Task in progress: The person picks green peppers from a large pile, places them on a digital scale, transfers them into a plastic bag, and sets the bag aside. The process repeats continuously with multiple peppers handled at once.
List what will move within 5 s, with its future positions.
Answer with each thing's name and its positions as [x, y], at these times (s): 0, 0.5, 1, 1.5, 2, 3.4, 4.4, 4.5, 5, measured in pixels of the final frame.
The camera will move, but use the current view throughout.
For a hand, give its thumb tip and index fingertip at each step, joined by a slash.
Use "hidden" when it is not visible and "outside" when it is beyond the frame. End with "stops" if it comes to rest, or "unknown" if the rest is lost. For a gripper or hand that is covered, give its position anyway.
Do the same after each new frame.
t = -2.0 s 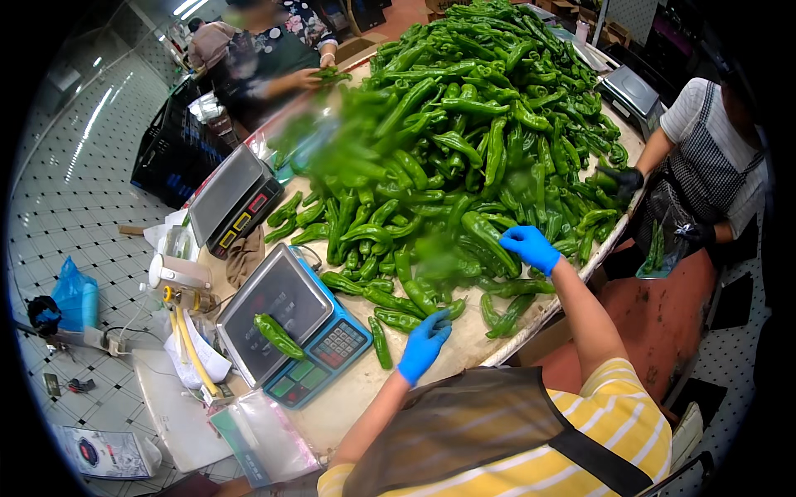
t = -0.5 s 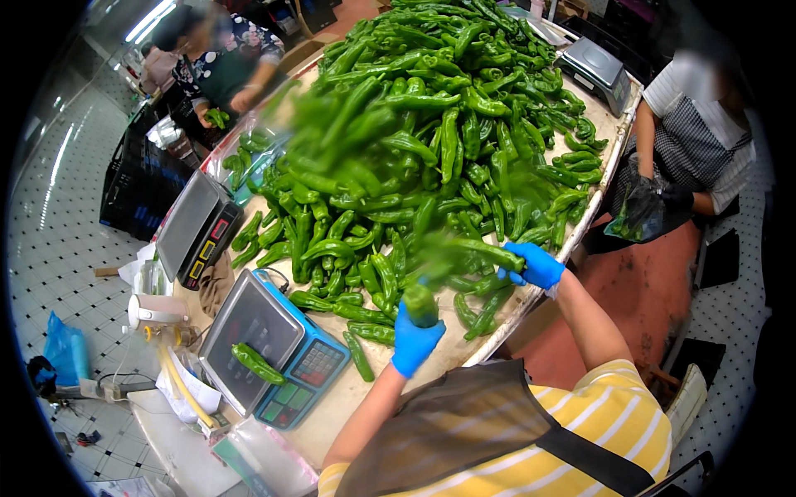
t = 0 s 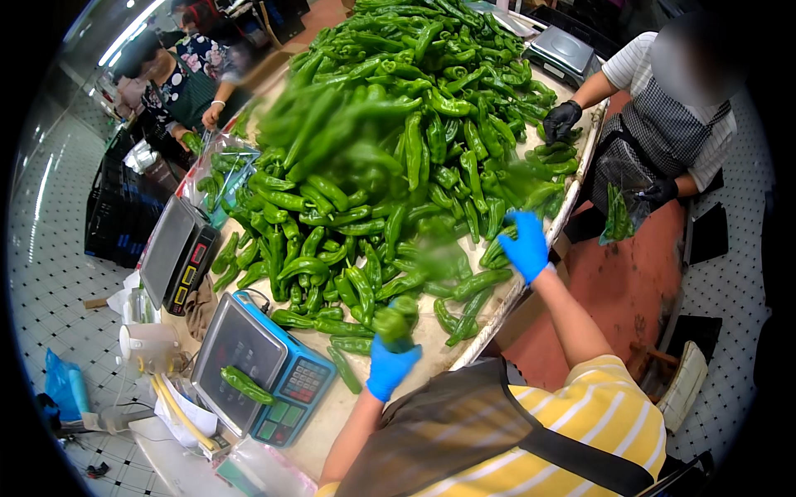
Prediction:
bunch of green peppers: [393, 324] [387, 318] [405, 342] [390, 341] [381, 345] [363, 356] [244, 352] [244, 354] [237, 362]
left hand: [420, 348]/[403, 316] [417, 332]/[411, 309] [426, 364]/[426, 330] [390, 357]/[411, 320] [364, 358]/[373, 319] [364, 384]/[360, 336] [255, 348]/[251, 339] [254, 347]/[229, 348] [248, 368]/[217, 369]
right hand: [502, 237]/[508, 215] [494, 238]/[496, 245] [400, 289]/[406, 295] [462, 247]/[459, 237] [426, 342]/[394, 330] [406, 266]/[393, 247] [264, 339]/[251, 326] [258, 346]/[247, 328] [252, 350]/[247, 309]

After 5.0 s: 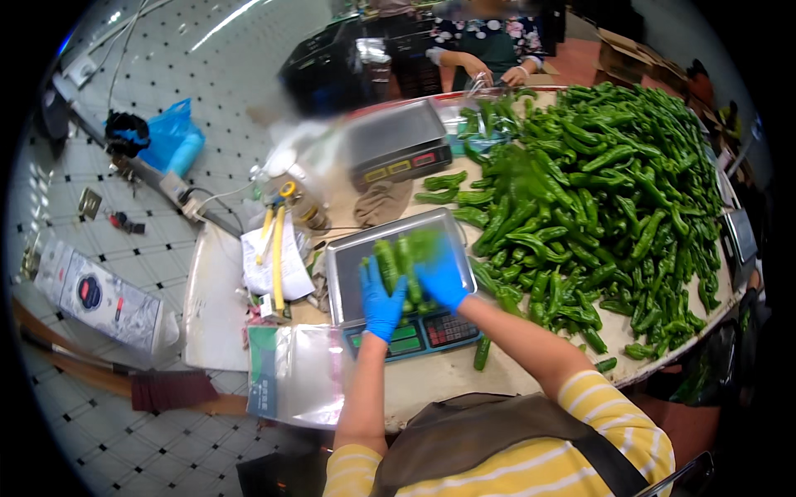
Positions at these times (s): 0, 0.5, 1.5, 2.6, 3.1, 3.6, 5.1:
large green pepper: hidden hidden [528, 280] [537, 336] [509, 325] [441, 242] [445, 267]
left hand: [405, 280]/[370, 258] [371, 283]/[353, 271] [506, 337]/[497, 310] [538, 360]/[532, 327] [528, 349]/[510, 320] [455, 268]/[453, 238] [454, 378]/[451, 370]
right hand: [414, 270]/[440, 236] [474, 224]/[469, 211] [543, 297]/[546, 264] [543, 363]/[523, 347] [523, 346]/[500, 354] [515, 387]/[515, 371] [587, 295]/[590, 284]

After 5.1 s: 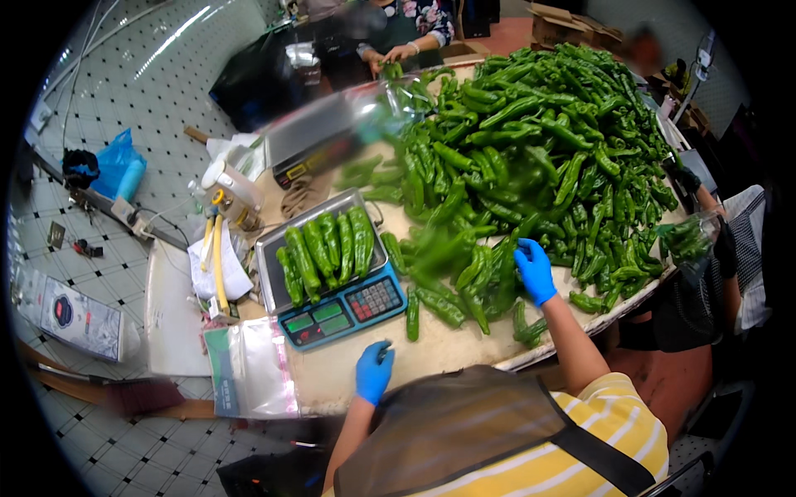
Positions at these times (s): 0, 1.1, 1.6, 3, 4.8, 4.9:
large green pepper: [362, 241] [362, 241] [362, 241] [362, 241] [357, 222] [358, 216]
clear plastic bag with green label: hidden hidden [260, 359] [305, 387] [299, 368] [300, 366]
left hand: [391, 351]/[388, 344] [285, 351]/[276, 344] [230, 345]/[232, 347] [318, 397]/[321, 384] [320, 393]/[315, 371] [321, 392]/[316, 370]
right hand: [516, 253]/[518, 241] [404, 355]/[401, 343] [368, 367]/[365, 356] [345, 359]/[351, 365] [325, 265]/[348, 218] [331, 254]/[348, 213]

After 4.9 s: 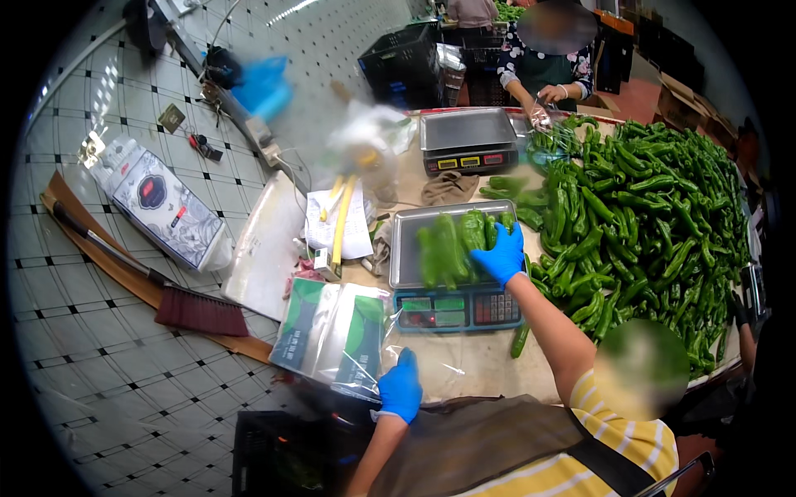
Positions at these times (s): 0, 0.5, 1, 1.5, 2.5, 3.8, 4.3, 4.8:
bunch of green peppers: [459, 244] [459, 244] [459, 244] [459, 244] [459, 244] [451, 234] [432, 237] [444, 244]
large green pepper: [506, 227] [504, 227] [496, 216] [497, 218] [482, 334] hidden hidden hidden
clear plastic bag with green label: [398, 345] [396, 345] [394, 344] [394, 345] [390, 362] [406, 364] stops
right hand: [473, 252]/[499, 220] [475, 253]/[472, 224] [472, 248]/[486, 211] [485, 257]/[496, 204] [507, 377]/[490, 310] [428, 271]/[463, 220] [437, 271]/[447, 217] [456, 276]/[464, 224]

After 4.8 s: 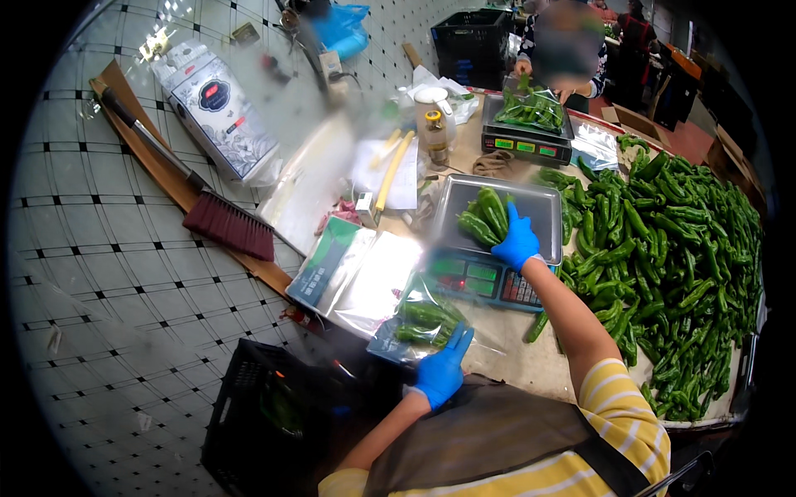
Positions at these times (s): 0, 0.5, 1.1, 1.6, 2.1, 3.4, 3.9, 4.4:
bunch of green peppers: [488, 216] [508, 284] [442, 324] [426, 329] [414, 314] hidden hidden hidden
small green pepper: [475, 229] [490, 292] hidden hidden hidden hidden hidden hidden
clear plastic bag with green label: [429, 323] [425, 326] [427, 324] [416, 329] [416, 320] [487, 366] stops
left hand: [463, 364]/[473, 332] [455, 361]/[463, 326] [472, 368]/[482, 327] [472, 372]/[478, 333] [465, 368]/[478, 333] [438, 412]/[438, 418] [425, 408]/[440, 417] [430, 412]/[441, 420]
right hand: [495, 247]/[513, 200] [532, 321]/[512, 276] [479, 366]/[472, 319] [452, 353]/[437, 324] [423, 339]/[432, 294] [517, 439]/[526, 440] [435, 430]/[439, 425] [436, 436]/[437, 433]

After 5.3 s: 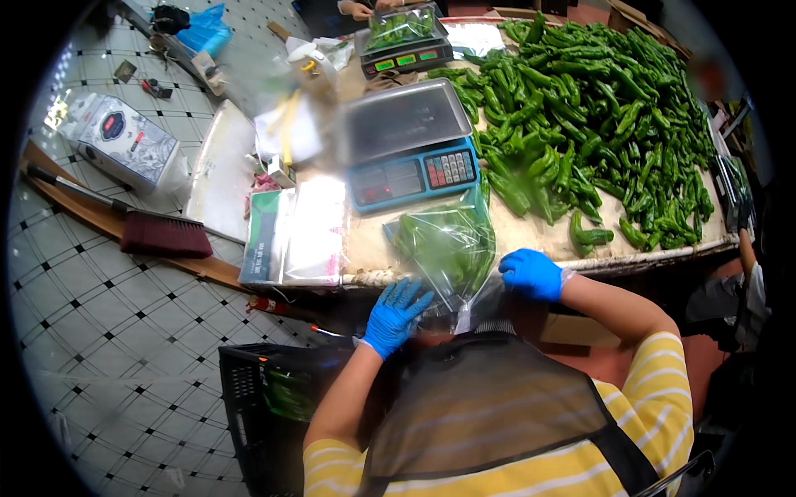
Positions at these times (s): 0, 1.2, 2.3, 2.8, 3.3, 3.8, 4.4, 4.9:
clear plastic bag with green label: [446, 251] [442, 255] [357, 305] [295, 414] [304, 397] [287, 392] hidden hidden
left hand: [414, 311]/[426, 291] [411, 281]/[379, 263] [328, 363]/[323, 335] [294, 454]/[296, 441] [297, 438]/[294, 448] [272, 408]/[253, 420] [451, 236]/[446, 220] [471, 207]/[473, 204]
right hand: [510, 279]/[507, 276] [493, 250]/[497, 230] [329, 285]/[318, 303] [337, 381]/[335, 380] [361, 368]/[363, 369] [393, 338]/[392, 335] [548, 205]/[552, 192] [557, 140]/[553, 134]

